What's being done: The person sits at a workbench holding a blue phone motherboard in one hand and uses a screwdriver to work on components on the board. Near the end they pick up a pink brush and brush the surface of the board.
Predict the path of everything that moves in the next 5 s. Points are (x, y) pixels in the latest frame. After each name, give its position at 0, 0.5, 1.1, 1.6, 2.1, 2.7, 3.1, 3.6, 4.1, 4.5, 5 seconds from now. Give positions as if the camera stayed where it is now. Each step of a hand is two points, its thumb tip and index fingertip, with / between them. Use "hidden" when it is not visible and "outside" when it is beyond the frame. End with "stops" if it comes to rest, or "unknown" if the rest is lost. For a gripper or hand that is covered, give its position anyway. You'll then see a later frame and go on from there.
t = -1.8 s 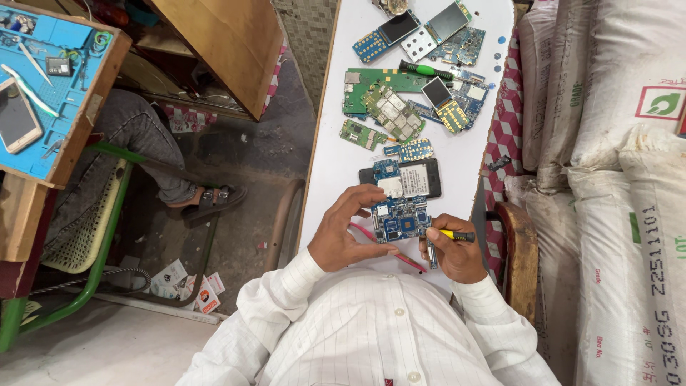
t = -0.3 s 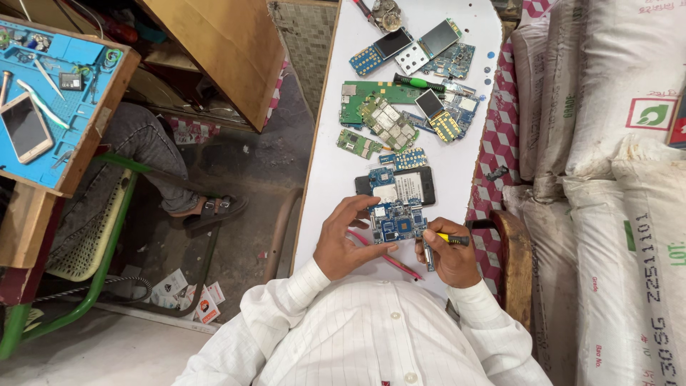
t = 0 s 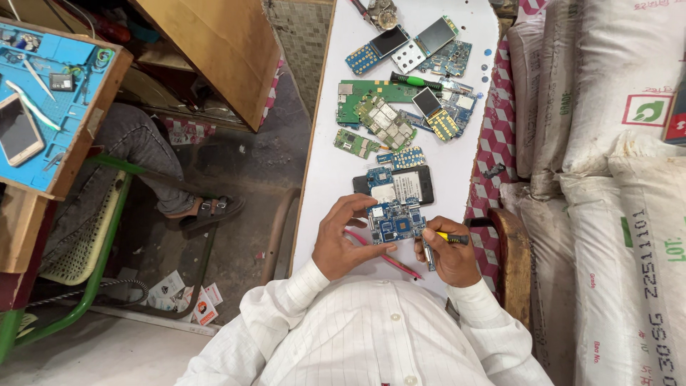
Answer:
blue L-shaped phone motherboard: (397, 222) (397, 224) (395, 228) (396, 226) (395, 226) (392, 230) (395, 226) (345, 192) (326, 182) (331, 183) (345, 191)
yellow and black screwdriver: (445, 237) (443, 237) (441, 239) (440, 238) (441, 239) (439, 239) (439, 239) (438, 213) (421, 215) (407, 229) (407, 229)
pink toothbrush: (388, 257) (388, 257) (388, 257) (388, 257) (388, 257) (388, 257) (388, 257) (388, 257) (388, 257) (373, 250) (377, 247)
left hand: (391, 250)/(376, 200) (393, 252)/(377, 202) (393, 255)/(375, 208) (394, 255)/(377, 205) (395, 256)/(378, 205) (394, 257)/(376, 209) (393, 254)/(377, 204) (352, 215)/(322, 182) (336, 202)/(303, 177) (342, 206)/(308, 176) (352, 214)/(319, 177)
right hand: (428, 231)/(422, 238) (429, 233)/(425, 240) (426, 236)/(423, 244) (426, 235)/(421, 241) (425, 235)/(422, 244) (425, 237)/(419, 243) (426, 237)/(421, 243) (419, 229)/(437, 202) (406, 238)/(418, 211) (385, 267)/(395, 257) (392, 263)/(390, 252)

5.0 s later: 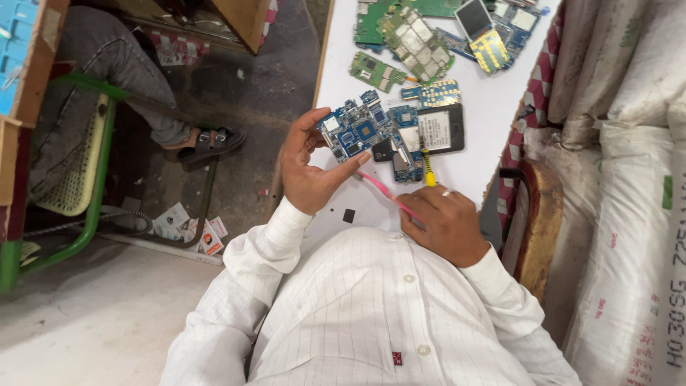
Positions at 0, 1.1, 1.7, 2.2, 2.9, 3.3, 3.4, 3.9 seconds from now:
blue L-shaped phone motherboard: (357, 129) (395, 176) (383, 189) (392, 181) (385, 161) (378, 152) (381, 155) (400, 194)
pink toothbrush: (391, 196) (414, 183) (406, 193) (416, 175) (424, 162) (475, 131) (456, 137) (426, 156)
left hand: (363, 156)/(328, 110) (388, 207)/(377, 149) (356, 198)/(389, 152) (386, 209)/(385, 145) (392, 196)/(366, 141) (388, 191)/(353, 140) (392, 194)/(357, 141) (399, 248)/(395, 137)
right hand: (403, 210)/(402, 199) (437, 201)/(439, 184) (430, 210)/(432, 194) (436, 199)/(437, 183) (436, 189)/(438, 171) (470, 171)/(475, 152) (456, 180)/(452, 166) (454, 188)/(442, 204)

